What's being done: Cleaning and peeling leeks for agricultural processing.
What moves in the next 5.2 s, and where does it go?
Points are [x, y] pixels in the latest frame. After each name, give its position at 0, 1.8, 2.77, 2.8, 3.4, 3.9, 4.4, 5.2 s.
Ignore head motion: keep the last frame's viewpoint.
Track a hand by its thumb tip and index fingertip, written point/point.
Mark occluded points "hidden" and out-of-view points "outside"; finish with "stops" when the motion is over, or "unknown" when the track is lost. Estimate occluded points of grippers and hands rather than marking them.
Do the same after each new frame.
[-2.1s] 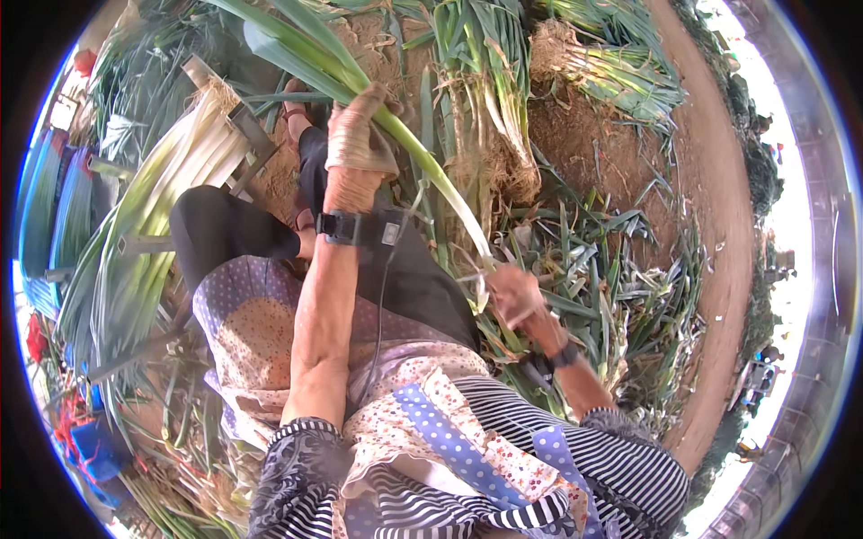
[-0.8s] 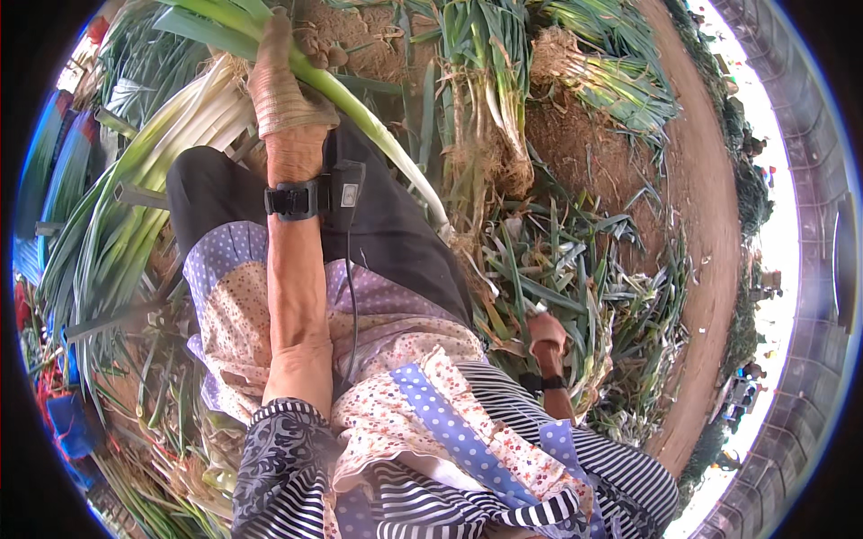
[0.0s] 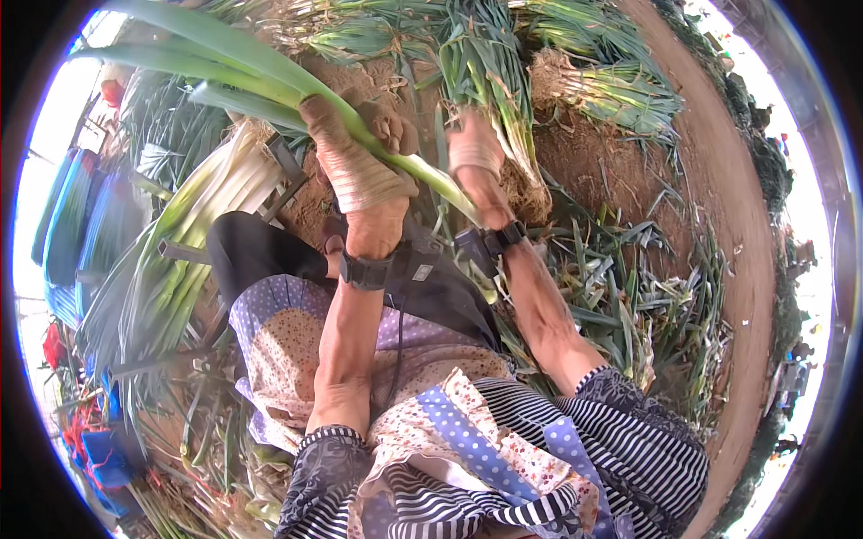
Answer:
thick leek with long white stalk: [378, 146] [322, 189] [333, 190] [332, 187] [343, 202] [296, 206] [250, 244] [155, 351]
left hand: [304, 107]/[358, 100] [195, 144]/[257, 128] [212, 157]/[254, 143] [221, 150]/[261, 140] [248, 124]/[268, 123] [159, 163]/[186, 166] [109, 230]/[128, 243] [92, 378]/[70, 392]
right hand: [448, 130]/[461, 123] [559, 301]/[564, 304] [494, 276]/[491, 264] [493, 265]/[488, 265] [540, 340]/[538, 331] [535, 281]/[555, 253] [465, 277]/[468, 267] [357, 280]/[341, 205]

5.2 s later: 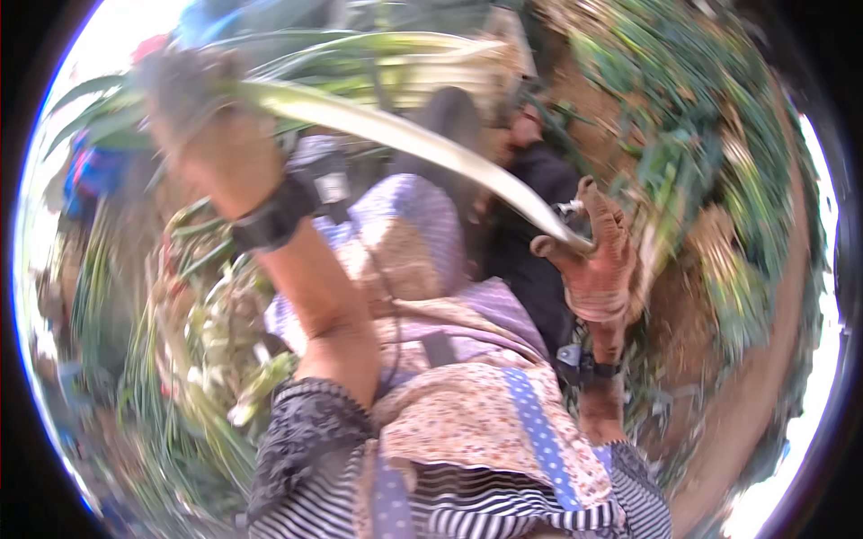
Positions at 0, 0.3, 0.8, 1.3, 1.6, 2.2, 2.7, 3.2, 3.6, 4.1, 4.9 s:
thick leek with long white stalk: [330, 112] [245, 144] [76, 317] hidden hidden hidden hidden hidden hidden hidden hidden
thin small leek: hidden hidden hidden hidden hidden hidden [634, 211] [643, 207] [656, 235] [632, 248] [627, 209]
left hand: [213, 63]/[170, 49] [86, 138]/[112, 138] [56, 353]/[69, 352] [234, 155]/[243, 154] [437, 24]/[447, 42] [615, 163]/[615, 175] [617, 173]/[618, 186] [618, 181]/[615, 195] [653, 200]/[644, 219] [649, 238]/[636, 252] [645, 187]/[641, 204]
right hand: [534, 246]/[582, 187] [462, 242]/[476, 210] [581, 187]/[576, 181] [614, 209]/[619, 192] [627, 286]/[630, 285] [624, 287]/[624, 297] [619, 235]/[627, 236] [617, 233]/[617, 241] [609, 300]/[620, 301] [598, 307]/[611, 291] [674, 279]/[653, 253]

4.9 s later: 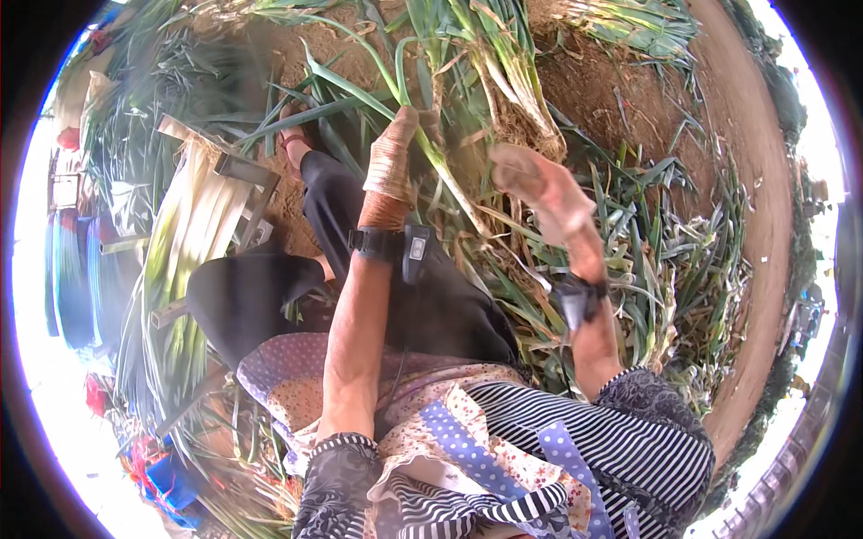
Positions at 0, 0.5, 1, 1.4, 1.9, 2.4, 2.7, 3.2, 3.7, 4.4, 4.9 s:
thin small leek: [425, 141] [408, 137] [396, 136] [396, 131] [401, 131] [447, 135] [440, 131] [480, 93] [476, 99] [471, 103] [491, 94]
left hand: [408, 109]/[431, 119] [388, 109]/[416, 114] [366, 102]/[391, 106] [356, 105]/[382, 106] [377, 104]/[403, 108] [446, 112]/[463, 133] [444, 118]/[462, 138] [454, 127]/[465, 145] [446, 122]/[448, 125] [458, 132]/[462, 138] [469, 191]/[472, 181]
right hand: [529, 196]/[490, 161] [456, 182]/[455, 171] [539, 268]/[544, 263] [586, 317]/[592, 300] [444, 173]/[451, 161] [489, 143]/[488, 119] [450, 68]/[447, 89] [487, 44]/[475, 53] [468, 67]/[458, 75] [464, 65]/[453, 79] [498, 44]/[478, 53]

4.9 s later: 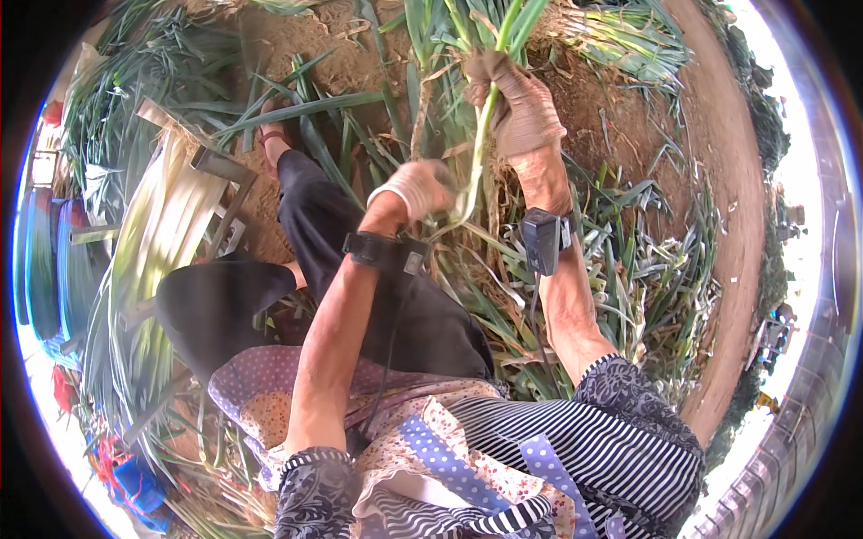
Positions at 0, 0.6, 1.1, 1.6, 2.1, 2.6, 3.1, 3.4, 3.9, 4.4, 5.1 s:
thin small leek: [488, 108] [431, 139] [426, 132] [403, 130] [391, 129] [377, 124] [381, 120] [372, 124] [363, 131] [323, 134] [229, 187]
left hand: [452, 204]/[454, 193] [436, 131]/[438, 136] [437, 131]/[443, 136] [399, 115]/[417, 123] [382, 111]/[396, 114] [366, 108]/[384, 106] [376, 110]/[389, 110] [369, 111]/[388, 112] [346, 111]/[373, 113] [304, 106]/[332, 107] [197, 172]/[220, 152]
right hand: [506, 59]/[482, 65] [473, 131]/[470, 123] [440, 164]/[446, 152] [496, 218]/[499, 215] [534, 285]/[540, 285] [563, 339]/[570, 333] [419, 120]/[439, 99] [436, 118]/[450, 109] [448, 171]/[434, 154] [428, 203]/[426, 190] [463, 233]/[463, 230]

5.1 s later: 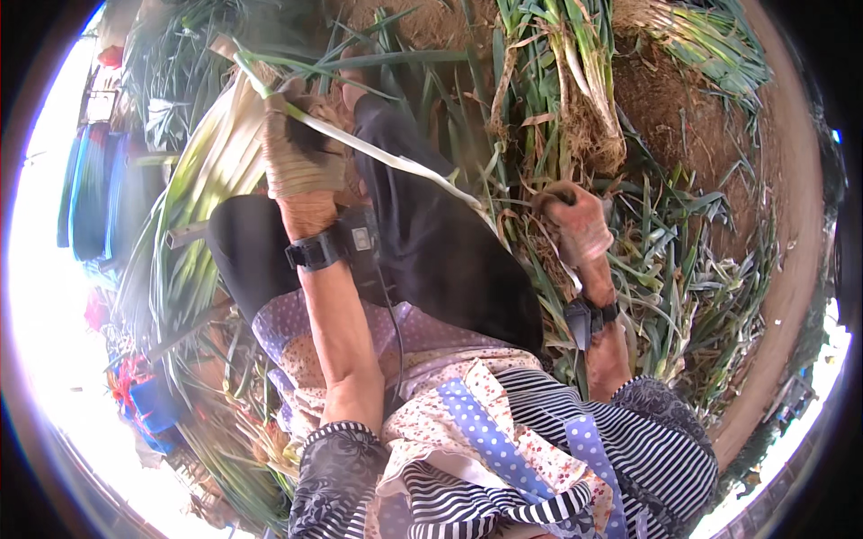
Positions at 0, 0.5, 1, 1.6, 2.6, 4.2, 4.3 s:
thin small leek: [303, 117] [283, 151] [269, 162] [273, 168] [252, 160] [245, 222] [239, 254]
left hand: [271, 99]/[298, 83] [244, 126]/[274, 106] [227, 137]/[263, 107] [224, 136]/[255, 112] [205, 157]/[221, 153] [161, 211]/[177, 162] [160, 235]/[175, 196]
right hand: [536, 199]/[536, 197] [542, 201]/[548, 168] [427, 195]/[408, 187] [525, 222]/[523, 217] [457, 199]/[463, 161] [569, 242]/[576, 228] [568, 244]/[576, 231]

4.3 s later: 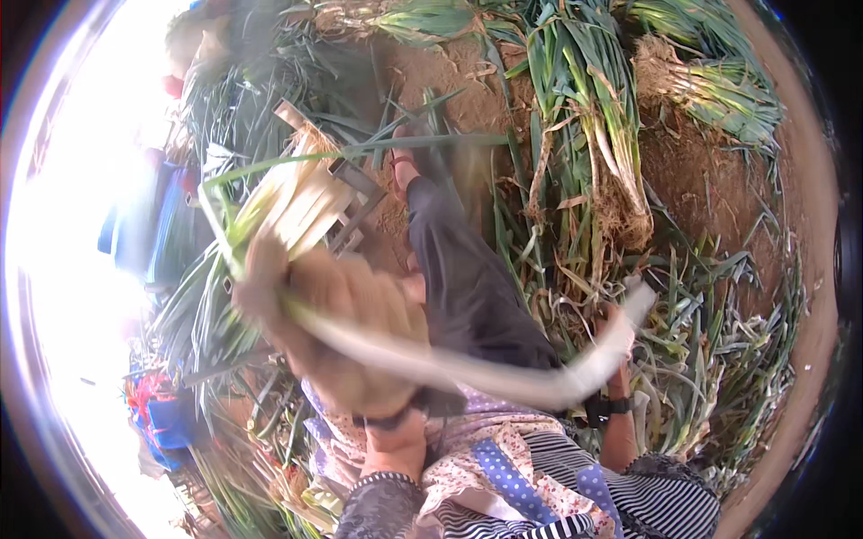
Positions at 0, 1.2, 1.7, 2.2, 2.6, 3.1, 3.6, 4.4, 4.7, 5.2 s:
thin small leek: [297, 313] [438, 161] [420, 113] [420, 113] [420, 113] [420, 113] [420, 113] [420, 113] [420, 113] hidden
large leek with brown dry skin: [547, 132] [547, 132] [547, 132] [537, 127] [568, 120] [591, 251] [550, 171] [513, 166] [542, 169] [517, 191]
left hand: [264, 298]/[294, 279] [449, 142]/[469, 162] [476, 163]/[483, 171] [498, 152]/[508, 161] [523, 161]/[528, 169] [547, 153]/[574, 165] [547, 163]/[534, 151] [506, 156]/[488, 159] [529, 169]/[533, 186] [469, 133]/[498, 146]
right hand: [597, 319]/[604, 306] [575, 316]/[576, 309] [561, 239]/[560, 235] [515, 189]/[530, 190] [578, 215]/[573, 208] [589, 426]/[612, 414] [560, 316]/[578, 309] [552, 308]/[573, 282] [562, 289]/[586, 270] [570, 335]/[588, 312]

